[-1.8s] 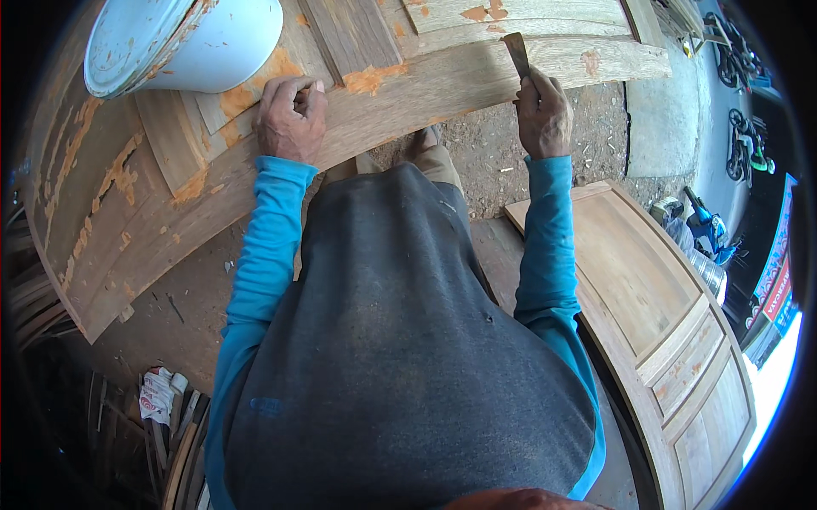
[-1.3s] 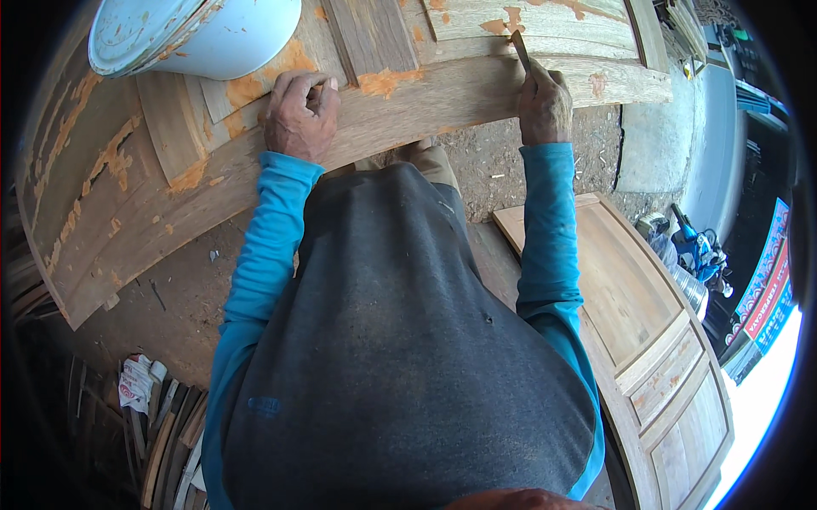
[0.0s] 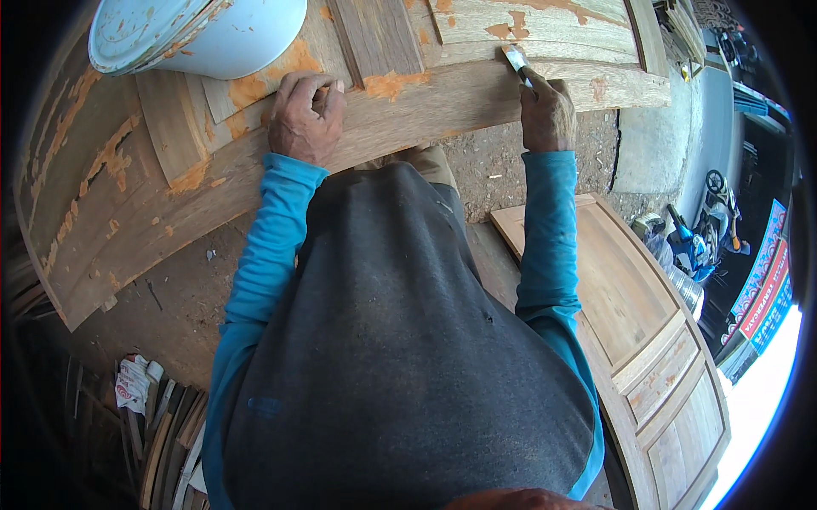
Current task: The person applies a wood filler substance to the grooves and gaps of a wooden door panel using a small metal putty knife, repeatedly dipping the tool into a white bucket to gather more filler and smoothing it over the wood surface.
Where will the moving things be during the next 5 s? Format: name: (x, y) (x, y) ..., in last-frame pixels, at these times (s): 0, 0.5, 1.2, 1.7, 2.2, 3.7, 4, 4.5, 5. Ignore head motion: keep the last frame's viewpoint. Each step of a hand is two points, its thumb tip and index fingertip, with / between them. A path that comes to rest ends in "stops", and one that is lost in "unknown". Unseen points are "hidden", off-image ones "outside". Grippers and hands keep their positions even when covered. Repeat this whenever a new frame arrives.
small metal putty knife: (520, 66) (517, 63) (519, 61) (518, 61) (518, 63) (586, 89) (597, 88) (566, 69) (595, 73)
white lidded bucket: (197, 31) (197, 31) (197, 31) (197, 31) (197, 31) outside outside (196, 15) (187, 20)
left hand: (336, 86)/(329, 80) (336, 85)/(329, 80) (337, 87)/(330, 83) (336, 86)/(329, 83) (335, 85)/(326, 81) (109, 77)/(87, 83) (114, 76)/(82, 89) (102, 99)/(79, 98) (92, 112)/(72, 100)
right hand: (525, 89)/(526, 70) (521, 83)/(521, 67) (523, 82)/(524, 66) (520, 85)/(523, 67) (525, 84)/(519, 63) (593, 106)/(585, 94) (605, 102)/(594, 92) (576, 83)/(564, 73) (607, 87)/(591, 83)

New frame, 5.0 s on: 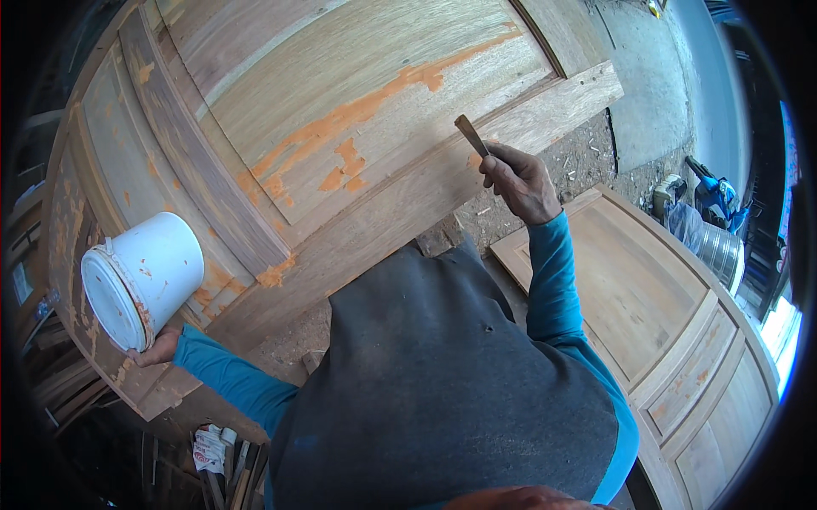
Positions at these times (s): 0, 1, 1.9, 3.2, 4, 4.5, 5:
small metal putty knife: (475, 140) (512, 179) (554, 142) (539, 89) (540, 97) (533, 95) (533, 96)
white lidded bucket: (142, 279) (158, 275) stops
left hand: (128, 350)/(108, 332) (172, 316)/(170, 307) (192, 291)/(183, 291) stops
right hand: (488, 159)/(478, 150) (524, 198)/(526, 180) (564, 158)/(565, 157) (559, 110)/(550, 95) (555, 114)/(543, 98) (549, 115)/(540, 99) (549, 117)/(539, 102)

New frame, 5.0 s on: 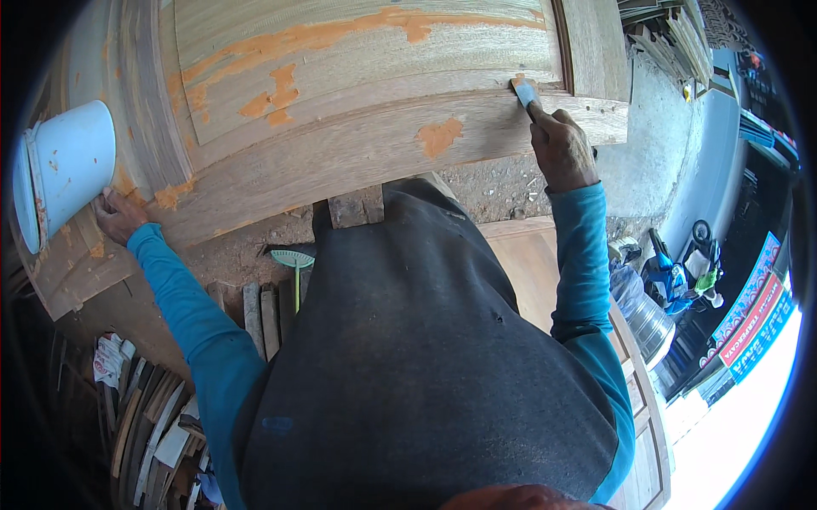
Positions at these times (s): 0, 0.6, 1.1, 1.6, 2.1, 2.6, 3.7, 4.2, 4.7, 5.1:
small metal putty knife: (527, 98) (561, 89) (561, 73) (537, 63) (535, 60) (584, 91) (540, 169) (592, 156) (545, 185) (536, 188)
white lidded bucket: (64, 171) (64, 171) (64, 171) (64, 171) (64, 171) (64, 171) (58, 171) (69, 167) (88, 150) (76, 157)
left hand: (107, 188)/(99, 193) (106, 188)/(100, 193) (106, 186)/(99, 194) (106, 186)/(99, 192) (107, 184)/(101, 190) (79, 230)/(88, 214) (24, 233)/(23, 218) (34, 214)/(35, 200) (44, 135)/(46, 123) unknown
right hand: (534, 127)/(531, 107) (568, 112)/(570, 83) (580, 68)/(580, 66) (544, 50)/(544, 43) (548, 38)/(551, 42) (591, 113)/(597, 90) (533, 189)/(546, 177) (582, 172)/(591, 163) (534, 201)/(543, 191) (523, 203)/(534, 194)

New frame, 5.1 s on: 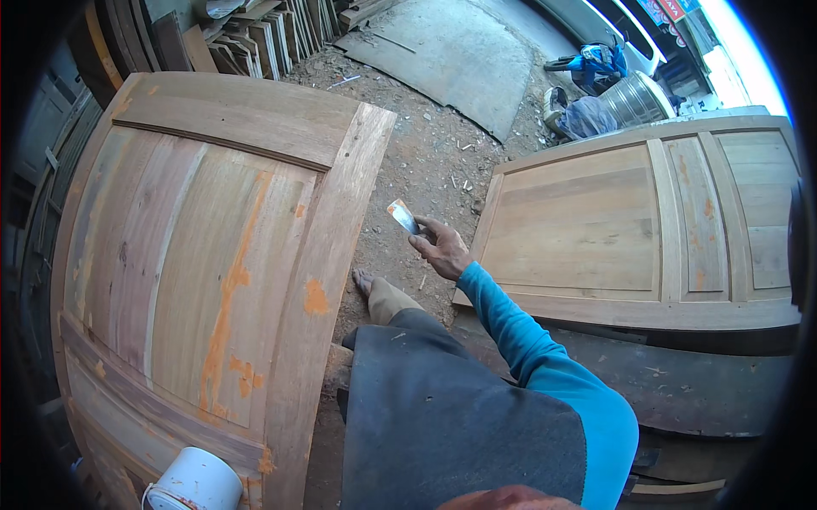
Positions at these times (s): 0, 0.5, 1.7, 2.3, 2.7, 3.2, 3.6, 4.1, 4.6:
small metal putty knife: (407, 219) (413, 127) (381, 110) (284, 151) (279, 169) (286, 168) (291, 173) stops
white lidded bucket: (194, 486) (163, 480) (196, 386) stops
right hand: (412, 239)/(414, 221) (420, 137)/(415, 134) (405, 68)/(399, 71) (239, 120)/(248, 130) (217, 152)/(231, 156) (234, 154)/(243, 159) (230, 147)/(246, 150) (235, 144)/(250, 147) (236, 138)/(252, 143)

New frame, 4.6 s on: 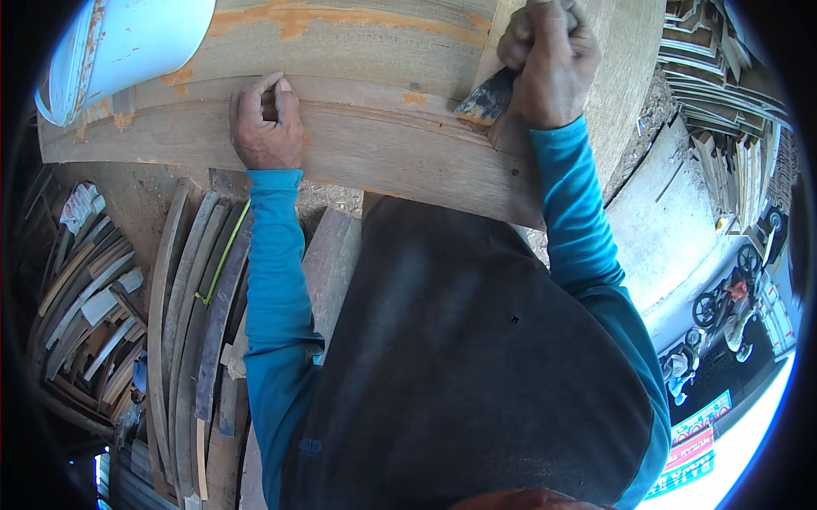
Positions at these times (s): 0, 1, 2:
small metal putty knife: (492, 96) (509, 87) (514, 74)
right hand: outside/(549, 18) outside/(576, 7) outside/(570, 10)

